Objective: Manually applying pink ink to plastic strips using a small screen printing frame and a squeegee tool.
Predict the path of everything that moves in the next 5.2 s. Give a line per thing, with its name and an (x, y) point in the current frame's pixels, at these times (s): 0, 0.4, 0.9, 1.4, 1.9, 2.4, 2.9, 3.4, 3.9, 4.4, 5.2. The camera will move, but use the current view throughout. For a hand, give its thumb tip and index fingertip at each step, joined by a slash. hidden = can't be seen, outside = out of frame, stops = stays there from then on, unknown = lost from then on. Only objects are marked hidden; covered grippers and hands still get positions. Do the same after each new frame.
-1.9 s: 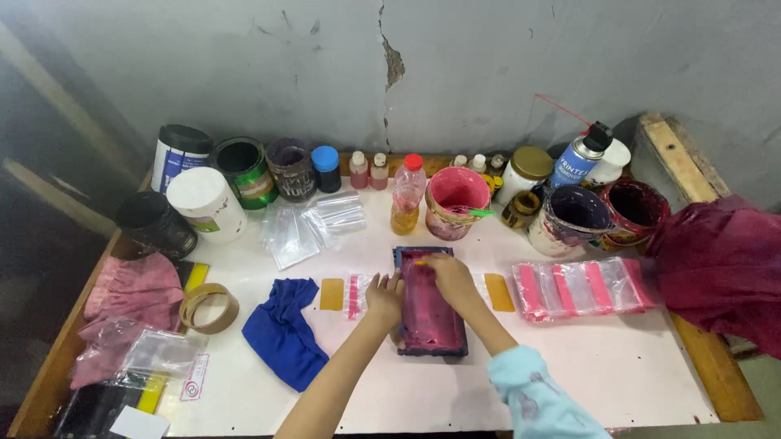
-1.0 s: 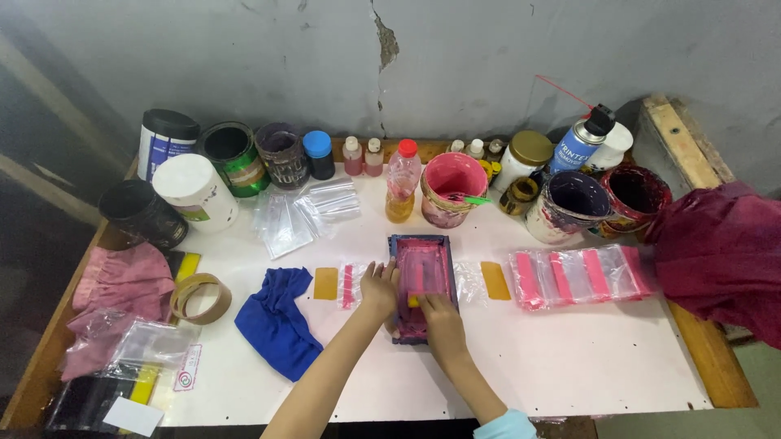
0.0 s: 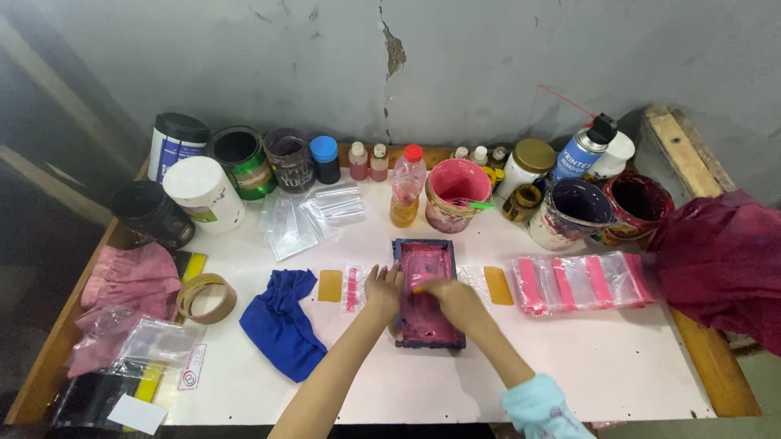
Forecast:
yellow squeegee: (420, 288) (423, 292) (419, 277) (422, 281) (420, 290) (423, 325) (421, 305) (424, 279) (424, 272) (426, 275) (419, 263)
left hand: (394, 294)/(403, 277) (391, 298)/(402, 277) (391, 298)/(401, 277) (394, 295)/(402, 277) (394, 294)/(402, 279) (394, 332)/(403, 272) (396, 292)/(403, 277) (401, 297)/(405, 278) (423, 342)/(406, 308) (411, 346)/(407, 319) (409, 348)/(409, 323)
right hand: (435, 291)/(418, 287) (436, 298)/(421, 287) (430, 282)/(414, 273) (436, 282)/(419, 280) (437, 298)/(416, 289) (443, 339)/(422, 325) (437, 313)/(421, 305) (440, 283)/(425, 279) (448, 277)/(426, 278) (443, 281)/(434, 284) (438, 269)/(431, 269)

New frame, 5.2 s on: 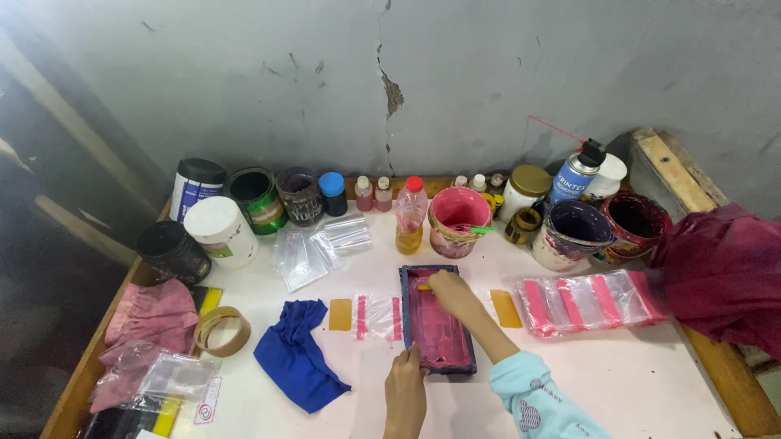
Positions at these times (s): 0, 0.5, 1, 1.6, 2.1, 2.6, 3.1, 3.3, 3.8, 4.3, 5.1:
yellow squeegee: (425, 287) (426, 299) (430, 341) (425, 291) (430, 316) (422, 284) (425, 321) (429, 341) (429, 345) (430, 352) (433, 340)
left hand: (418, 372)/(416, 346) (417, 373)/(421, 363) (416, 370)/(422, 354) (417, 371)/(422, 364) (416, 368)/(422, 364) (416, 370)/(422, 366) (414, 367)/(419, 362) (417, 369)/(421, 358) (406, 362)/(417, 287) (404, 359)/(422, 288) (399, 321)/(423, 282)
right hand: (443, 291)/(436, 293) (445, 312)/(427, 300) (448, 354)/(433, 344) (446, 295)/(417, 287) (451, 325)/(423, 317) (439, 295)/(419, 276) (434, 331)/(421, 319) (435, 354)/(427, 343) (441, 356)/(430, 340) (443, 361)/(429, 353) (447, 347)/(434, 335)

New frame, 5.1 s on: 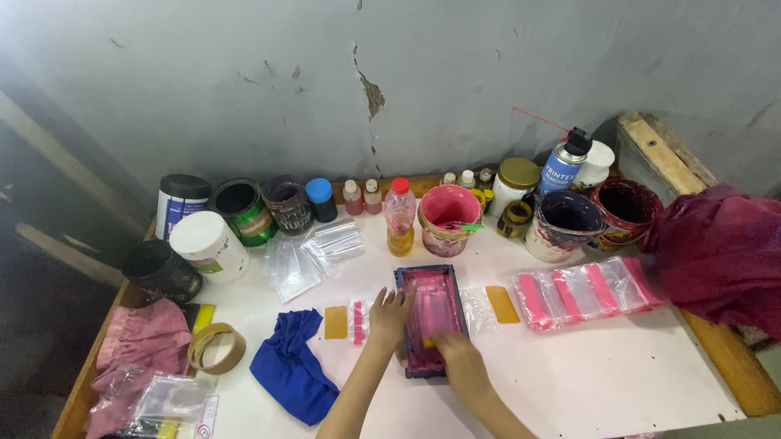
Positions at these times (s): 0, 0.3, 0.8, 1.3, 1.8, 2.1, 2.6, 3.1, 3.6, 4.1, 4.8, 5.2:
yellow squeegee: (430, 343) (433, 292) (430, 333) (421, 285) (421, 345) (425, 288) (422, 346) (422, 318) (428, 278) (425, 338) (431, 361) (433, 360)
left hand: (392, 327)/(415, 286) (398, 319)/(417, 283) (396, 346)/(408, 283) (399, 329)/(407, 279) (398, 333)/(408, 279) (389, 313)/(408, 282) (400, 342)/(409, 281) (400, 347)/(408, 283) (392, 318)/(412, 283) (402, 331)/(408, 283) (401, 354)/(407, 285) (370, 329)/(370, 311)
right hand: (444, 348)/(430, 337) (446, 297)/(430, 289) (441, 345)/(432, 333) (439, 296)/(415, 283) (439, 357)/(418, 338) (441, 289)/(424, 290) (436, 359)/(419, 342) (438, 325)/(416, 315) (440, 278)/(426, 277) (443, 353)/(424, 332) (447, 372)/(430, 353) (426, 375)/(428, 353)

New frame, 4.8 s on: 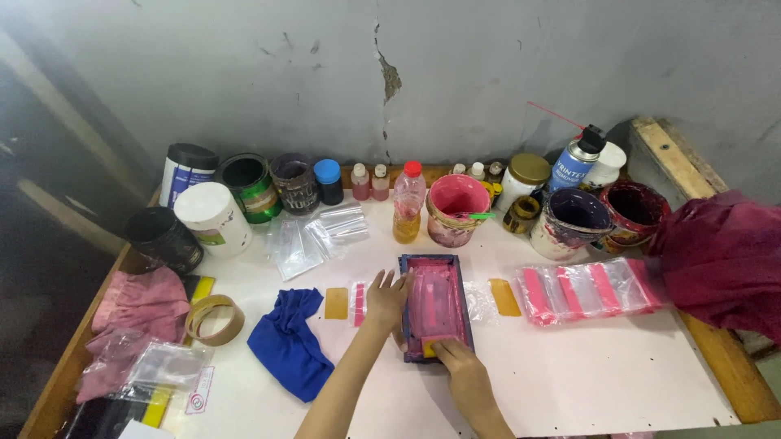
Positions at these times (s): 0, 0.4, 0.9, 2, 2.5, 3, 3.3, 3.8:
left hand: (402, 341)/(412, 273) (372, 313)/(373, 295) (368, 320)/(376, 297) stops
right hand: (448, 361)/(431, 341) (426, 362)/(430, 341) (409, 361)/(417, 350) (411, 357)/(417, 344) stops

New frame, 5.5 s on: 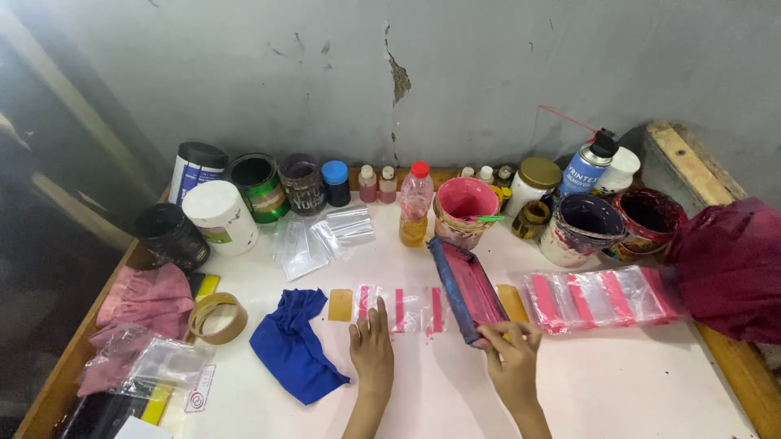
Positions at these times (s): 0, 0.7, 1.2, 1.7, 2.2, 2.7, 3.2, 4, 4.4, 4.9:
small screen printing frame: (470, 293) (311, 301) (277, 316) stops
yellow squeegee: hidden hidden (284, 348) (281, 356) (278, 365) stops
blue cloth: (294, 345) (363, 309) (357, 323) (351, 338) (332, 361) (375, 409) (491, 403) stops
clear plastic strip with pink stripes: (414, 310) (447, 313) stops
left hand: (374, 332)/(377, 302) (337, 405)/(334, 393) unknown
right hand: (478, 338)/(477, 327) (292, 363)/(296, 351) (244, 382)/(254, 365) (246, 391)/(256, 361) (334, 392)/(334, 384) (412, 374)/(399, 377) (489, 363)/(487, 367) stops

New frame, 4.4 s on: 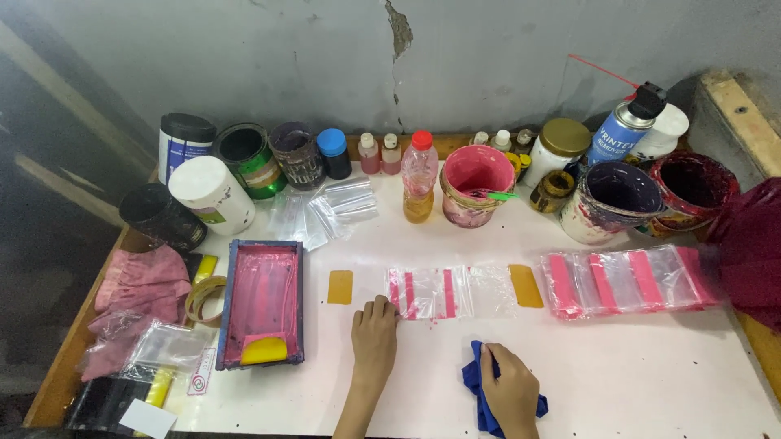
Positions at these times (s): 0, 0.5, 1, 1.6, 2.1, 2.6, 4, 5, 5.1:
blue cloth: (487, 389) (487, 390) (487, 390) (486, 388) (486, 389) (486, 389) (447, 391) stops
left hand: (396, 315)/(390, 316) (382, 272)/(385, 269) (384, 268)/(384, 270) (395, 272)/(387, 261) (394, 315)/(389, 317) (388, 310)/(385, 326) (401, 310)/(395, 309) (397, 310)/(391, 308) (392, 308)/(387, 306)
right hand: (487, 352)/(485, 350) (488, 352)/(485, 350) (488, 352)/(485, 350) (487, 352)/(485, 350) (487, 352)/(484, 349) (487, 352)/(484, 349) (422, 345)/(420, 318) stops

